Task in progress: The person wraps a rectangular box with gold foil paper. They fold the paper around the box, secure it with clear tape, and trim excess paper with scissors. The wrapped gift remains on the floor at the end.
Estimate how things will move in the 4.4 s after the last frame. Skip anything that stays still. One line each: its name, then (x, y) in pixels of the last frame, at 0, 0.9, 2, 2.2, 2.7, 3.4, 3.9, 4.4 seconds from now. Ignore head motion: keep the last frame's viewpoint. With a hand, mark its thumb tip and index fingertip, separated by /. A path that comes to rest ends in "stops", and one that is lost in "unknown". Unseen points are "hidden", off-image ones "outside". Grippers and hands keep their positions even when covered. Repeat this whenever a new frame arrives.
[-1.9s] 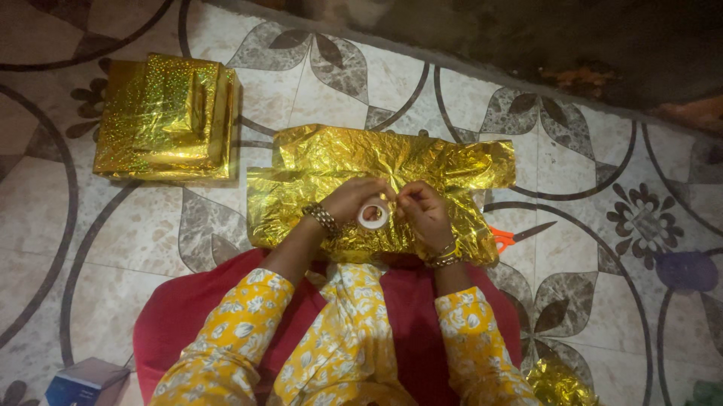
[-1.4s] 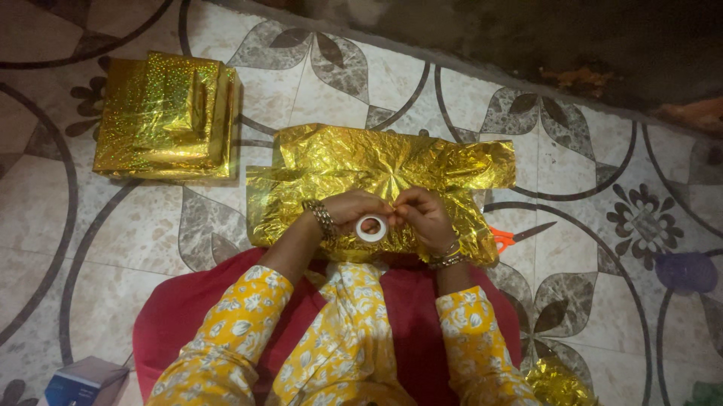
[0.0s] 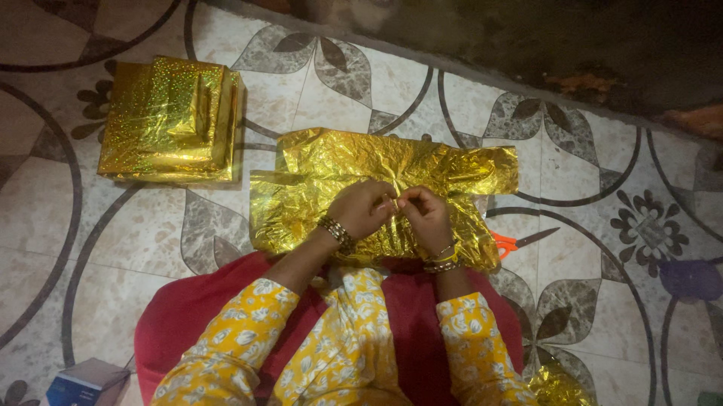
cardboard box in gold foil paper: (382, 192) (382, 192) (382, 193) (381, 193) (382, 193) (382, 180) (386, 177) (385, 173)
left hand: (392, 205)/(391, 198) (389, 197)/(387, 182) (394, 205)/(393, 192) (394, 206)/(394, 193) (388, 193)/(383, 166) (179, 167)/(156, 192) (225, 172)/(224, 173) (237, 171)/(238, 178)
right hand: (401, 201)/(399, 199) (395, 201)/(395, 192) (401, 196)/(401, 192) (403, 196)/(402, 192) (414, 189)/(414, 172) (366, 242)/(360, 230) (399, 216)/(407, 211) (398, 210)/(426, 169)

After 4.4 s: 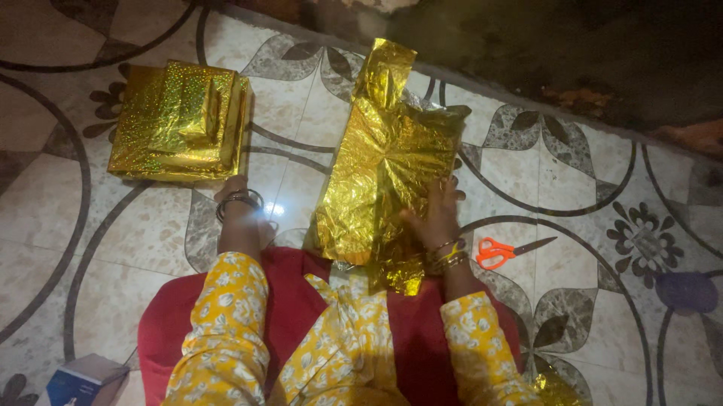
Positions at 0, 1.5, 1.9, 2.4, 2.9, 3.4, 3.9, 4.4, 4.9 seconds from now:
cardboard box in gold foil paper: (390, 178) (389, 154) (394, 151) (392, 147) (391, 145) (389, 165) (387, 159) stops
left hand: (244, 175)/(245, 181) (274, 166)/(272, 181) (369, 245)/(347, 185) (398, 233)/(399, 208) (333, 173)/(302, 132) (331, 214)/(309, 194) (278, 166)/(265, 150) (308, 160)/(313, 171) (288, 136)/(270, 127)
right hand: (402, 216)/(430, 176) (433, 187)/(443, 179) (423, 195)/(432, 179) (447, 191)/(465, 178) (477, 208)/(497, 193) (492, 191)/(518, 192) (390, 207)/(415, 171) (373, 223)/(385, 184) (344, 244)/(343, 203)

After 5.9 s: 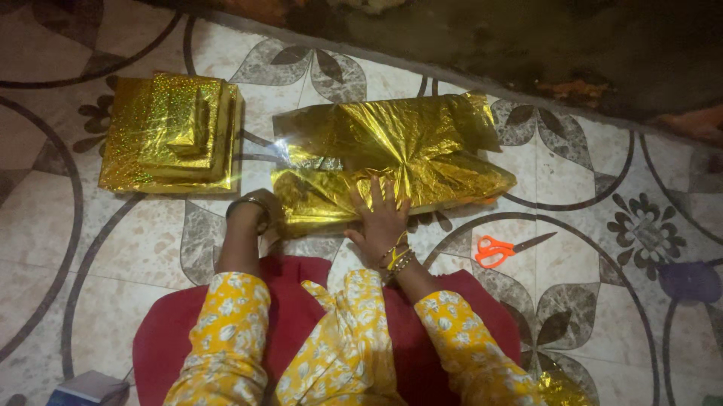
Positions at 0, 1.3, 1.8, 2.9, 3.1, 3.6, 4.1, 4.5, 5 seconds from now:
cardboard box in gold foil paper: (386, 158) (391, 160) (390, 160) (359, 162) stops
left hand: (278, 224)/(268, 219) (295, 148)/(283, 154) (281, 169)/(277, 177) (374, 223)/(372, 170) (360, 218)/(363, 173) (355, 217)/(361, 174) (347, 202)/(360, 174) (350, 211)/(360, 177) (347, 208)/(359, 175)
right hand: (346, 236)/(353, 189) (352, 242)/(360, 196) (353, 241)/(361, 196) (466, 199)/(474, 191) (479, 193)/(484, 188) (469, 194)/(472, 186) (479, 193)/(481, 183) (468, 191)/(472, 175) (481, 190)/(489, 175)

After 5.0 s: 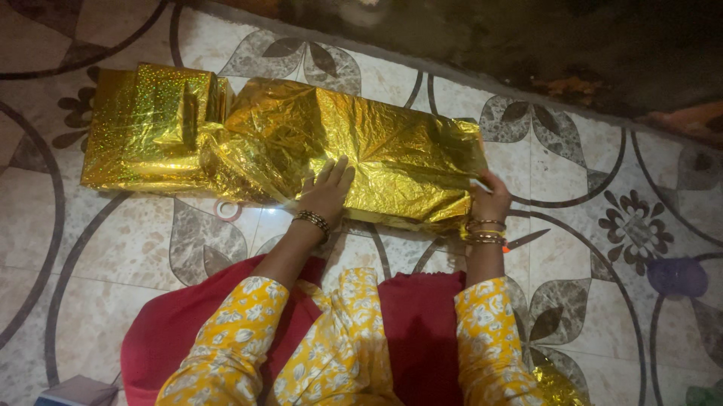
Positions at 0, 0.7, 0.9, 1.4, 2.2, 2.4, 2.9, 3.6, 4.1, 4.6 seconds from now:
cardboard box in gold foil paper: (350, 153) (345, 150) (346, 149) (354, 144) (355, 138) (356, 134) (365, 145) stops
left hand: (338, 203)/(350, 169) (346, 199)/(351, 169) (344, 205)/(351, 169) (338, 211)/(321, 157) (386, 235)/(401, 201) (372, 252)/(387, 220) (411, 327)/(406, 301) (382, 270)/(369, 270) (376, 263)/(367, 261) (389, 273)/(378, 277)
right hand: (473, 184)/(481, 168) (358, 200)/(387, 164) (373, 199)/(403, 170) (429, 190)/(427, 179) (458, 186)/(463, 177) (451, 188)/(453, 177) (486, 197)/(489, 188) (427, 221)/(416, 236) (410, 227)/(409, 229) (431, 223)/(426, 226)

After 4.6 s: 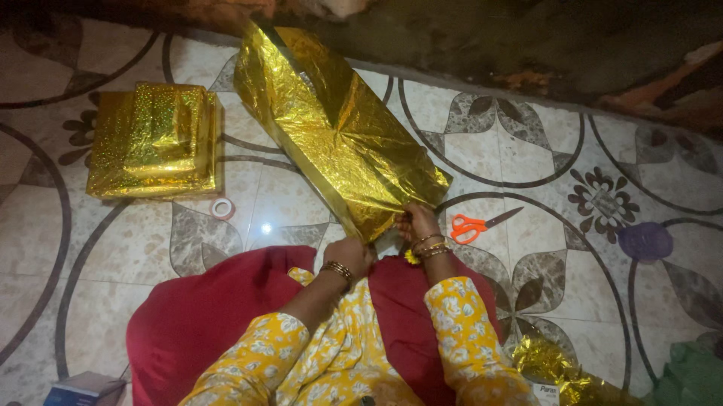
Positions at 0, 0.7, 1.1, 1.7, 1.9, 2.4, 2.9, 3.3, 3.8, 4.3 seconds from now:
left hand: (368, 248)/(360, 254) (356, 213)/(345, 192) (344, 209)/(335, 194) (331, 192)/(315, 194) (326, 185)/(324, 196) (320, 186)/(310, 192) (320, 186)/(319, 193) (314, 184)/(316, 184) (309, 175)/(316, 187) (303, 174)/(302, 174)
right hand: (406, 204)/(403, 207) (432, 186)/(413, 178) (354, 204)/(359, 176) (412, 168)/(423, 159) (408, 173)/(414, 166) (409, 174)/(417, 173) (421, 171)/(419, 176) (401, 181)/(400, 177) (408, 178)/(416, 185) (390, 208)/(385, 199)

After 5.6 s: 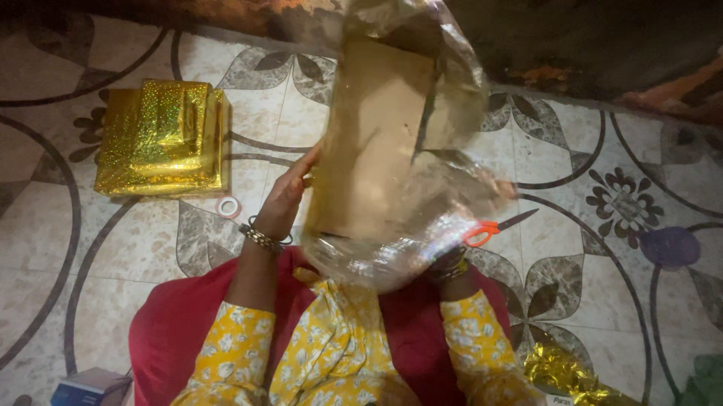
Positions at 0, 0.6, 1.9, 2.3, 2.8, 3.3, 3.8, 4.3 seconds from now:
cardboard box in gold foil paper: (390, 152) (346, 154) (385, 167) (377, 161) (379, 152) (380, 149) (369, 142) (363, 149)
left hand: (297, 180)/(321, 153) (240, 161)/(273, 145) (298, 181)/(298, 165) (314, 244)/(303, 205) (320, 203)/(293, 154) (323, 203)/(296, 152) (322, 186)/(282, 143) (316, 196)/(266, 159)
right hand: (410, 199)/(411, 176) (385, 207)/(407, 180) (427, 175)/(429, 157) (432, 174)/(432, 159) (432, 170)/(429, 157) (436, 171)/(428, 157) (441, 166)/(428, 153) (441, 183)/(429, 173)

